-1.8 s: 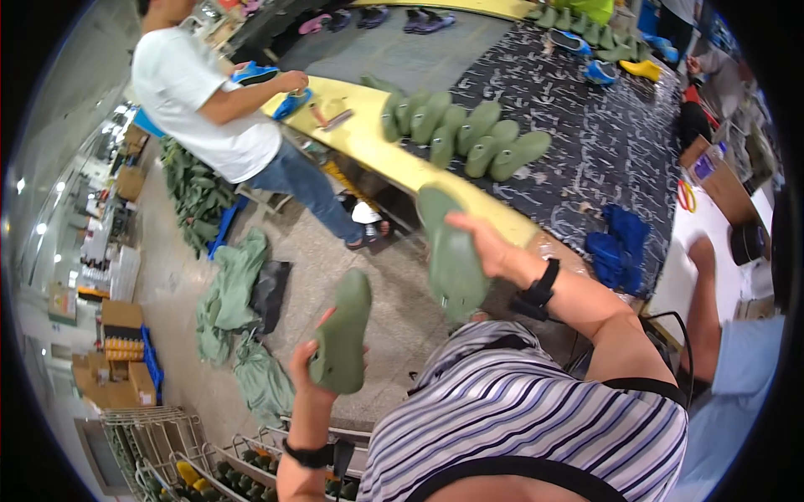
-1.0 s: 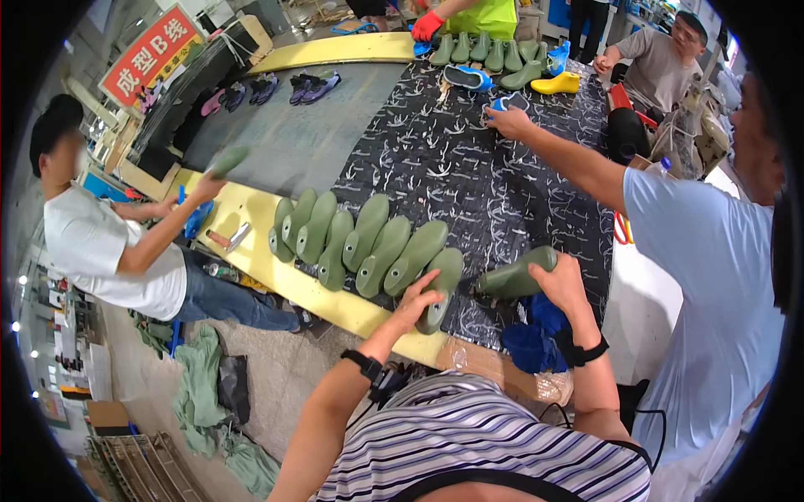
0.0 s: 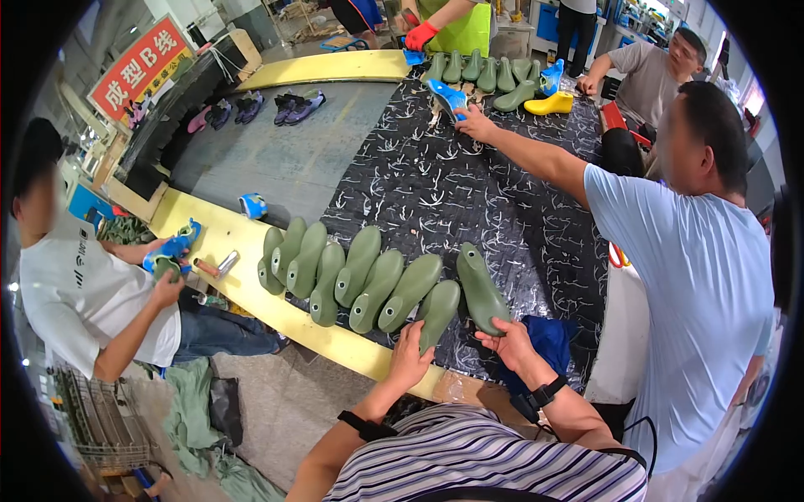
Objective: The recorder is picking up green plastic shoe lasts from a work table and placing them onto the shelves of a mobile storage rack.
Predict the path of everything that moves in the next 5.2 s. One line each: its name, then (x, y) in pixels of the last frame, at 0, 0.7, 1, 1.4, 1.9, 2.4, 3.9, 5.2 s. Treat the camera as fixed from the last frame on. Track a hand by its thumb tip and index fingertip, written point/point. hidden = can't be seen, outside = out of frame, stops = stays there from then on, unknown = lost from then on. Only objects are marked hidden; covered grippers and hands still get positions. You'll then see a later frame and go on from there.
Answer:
olive green shoe last: (436, 315) (435, 315) (435, 315) (435, 315) (434, 315) (415, 317) hidden hidden
olive green shoe last: (482, 290) (480, 305) (479, 306) (483, 225) hidden hidden hidden hidden
left hand: (431, 349)/(420, 321) (431, 348)/(420, 321) (431, 347)/(419, 321) (430, 348)/(418, 322) (433, 351)/(417, 321) (351, 450)/(338, 442) unknown
right hand: (494, 318)/(488, 316) (487, 337)/(483, 333) (486, 339)/(481, 335) (493, 245)/(482, 243) (444, 286)/(440, 286) (419, 313)/(428, 320) outside unknown

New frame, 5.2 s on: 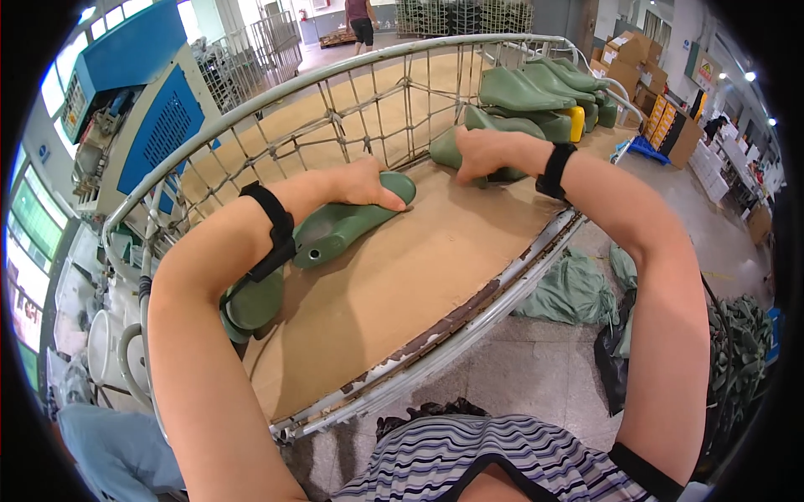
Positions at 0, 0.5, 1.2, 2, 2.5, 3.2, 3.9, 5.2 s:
dark green shoe last: (352, 221) (349, 218) (349, 224) (467, 146) outside outside hidden hidden
light green shoe last: (534, 124) (517, 131) (506, 142) (550, 447) outside hidden hidden hidden
olive green shoe last: (460, 152) (462, 184) (462, 184) hidden hidden hidden hidden hidden
left hand: (400, 206)/(385, 188) (398, 209)/(385, 192) (392, 211)/(377, 185) (583, 102)/(565, 105) outside outside unknown
right hand: (463, 177)/(471, 140) (539, 142)/(538, 132) (531, 149)/(542, 148) (572, 483)/(560, 478) outside unknown

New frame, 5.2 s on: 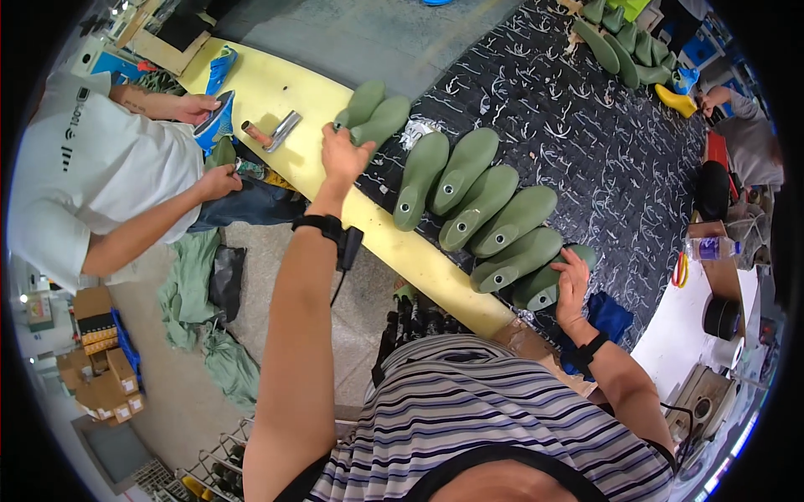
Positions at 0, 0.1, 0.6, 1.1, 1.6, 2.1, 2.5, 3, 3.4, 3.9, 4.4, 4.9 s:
olive green shoe last: (516, 260) (516, 260) (516, 260) (516, 260) (516, 260) (516, 260) (516, 260) (470, 218) stops
dark green shoe last: (551, 279) (551, 278) (553, 275) (553, 275) (553, 275) (553, 275) (548, 268) (502, 230) stops
small green shoe last: (358, 108) (341, 103) (328, 108) stops
small green shoe last: (381, 123) (363, 122) (343, 127) stops
olive green shoe last: (420, 179) (420, 179) (420, 179) (424, 148) (376, 127) (366, 132) stops
olive green shoe last: (464, 171) (464, 171) (464, 171) (464, 164) (410, 140) (401, 138) stops
olive green shoe last: (479, 207) (479, 207) (479, 207) (479, 207) (479, 207) (475, 196) (423, 171) (407, 170) stops
olive green shoe last: (514, 221) (514, 221) (514, 221) (514, 221) (514, 221) (514, 207) (461, 186) (447, 180) stops
left hand: (369, 145)/(348, 135) (350, 143)/(328, 132) (421, 200)/(411, 177) (461, 178)/(432, 167) (400, 158)/(375, 144) (513, 227)/(493, 205) (451, 210)/(431, 193) (459, 256)/(453, 226) (434, 258)/(424, 226) (468, 301)/(469, 271) (591, 325)/(610, 304) (565, 353)/(590, 323)
right hand: (563, 273)/(556, 267) (563, 273)/(555, 267) (561, 270)/(553, 263) (561, 268)/(552, 261) (559, 266)/(550, 260) (559, 266)/(550, 257) (551, 258)/(542, 252) (496, 219)/(492, 215) (497, 217)/(494, 210) (575, 322)/(581, 311) (584, 327)/(598, 310) (598, 316)/(604, 303)

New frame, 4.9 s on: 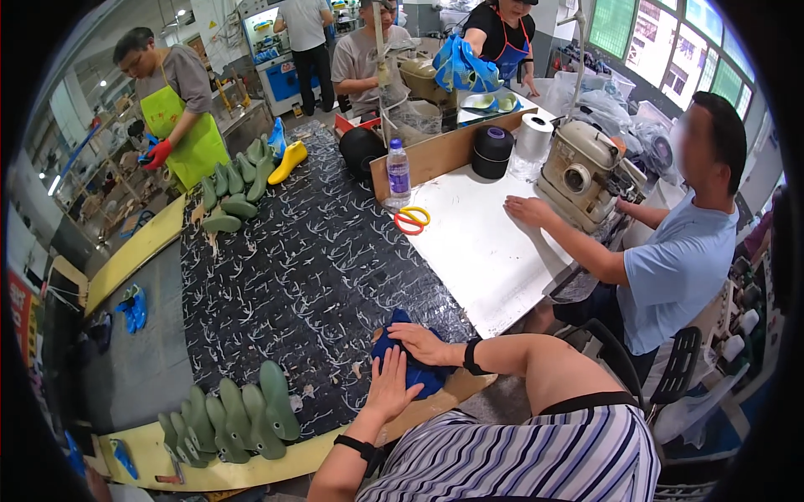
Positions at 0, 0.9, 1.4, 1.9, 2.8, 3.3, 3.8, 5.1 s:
left hand: (420, 386)/(400, 354) (346, 467)/(333, 457) (348, 478)/(336, 470) (350, 481)/(336, 474) outside unknown
right hand: (403, 342)/(390, 334) (404, 350)/(390, 338) (403, 349)/(391, 336) (405, 349)/(392, 336) (317, 479)/(305, 486) outside outside unknown

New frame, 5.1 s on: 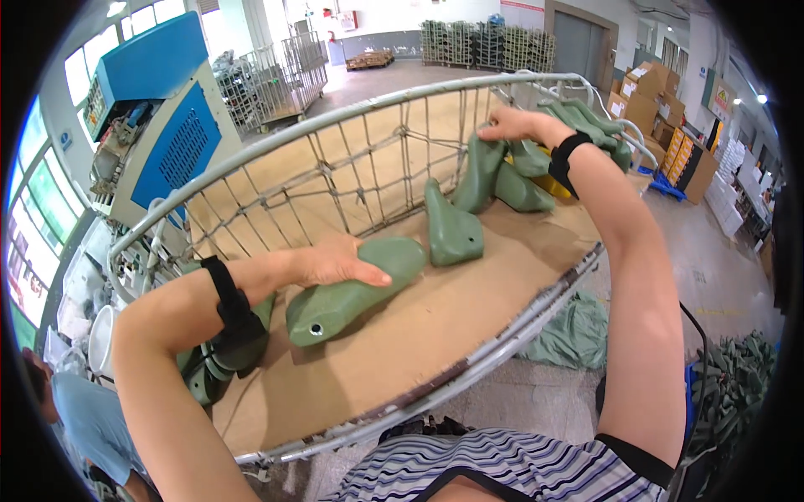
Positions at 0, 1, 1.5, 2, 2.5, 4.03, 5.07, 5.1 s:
olive green shoe last: (356, 290) (368, 301) outside hidden hidden hidden hidden hidden
olive green shoe last: (480, 171) (612, 248) outside outside outside hidden hidden hidden
left hand: (388, 283)/(386, 272) (380, 296)/(389, 270) (653, 463)/(641, 452) unknown
right hand: (480, 139)/(492, 123) (595, 255)/(634, 235) outside outside unknown

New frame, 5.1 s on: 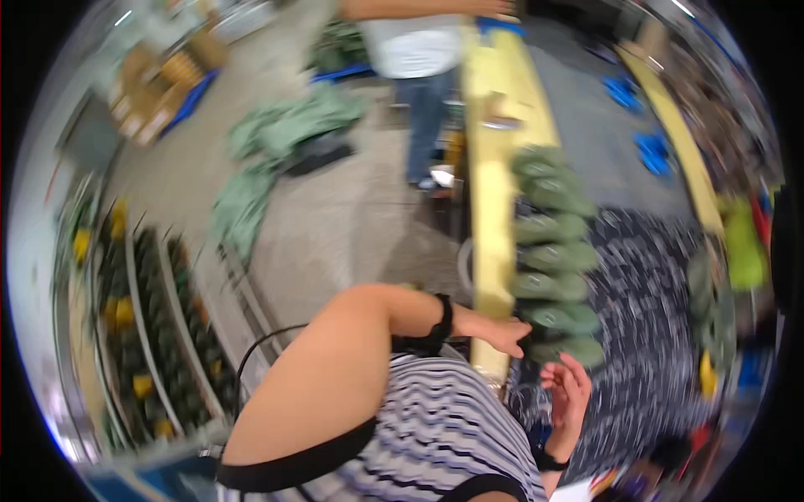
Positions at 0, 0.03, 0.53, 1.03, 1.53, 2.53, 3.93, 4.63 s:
green shoe last: hidden hidden (90, 331) (90, 331) (90, 331) (90, 331) (98, 320) (139, 213)
olive green shoe last: hidden hidden hidden (115, 412) (115, 412) (110, 399) (188, 252) (305, 257)
left hand: (516, 355)/(520, 333) (512, 351)/(515, 330) (399, 286)/(397, 276) (199, 221)/(198, 208) (86, 361)/(85, 345) (107, 386)/(100, 384) (93, 315)/(98, 321) (119, 234)/(131, 230)
right hand: (568, 370)/(561, 355) (561, 367)/(555, 352) (445, 308)/(443, 299) (273, 250)/(274, 252) (225, 228)/(228, 233) (135, 287)/(131, 289) (179, 236)/(181, 248) (300, 240)/(295, 243)

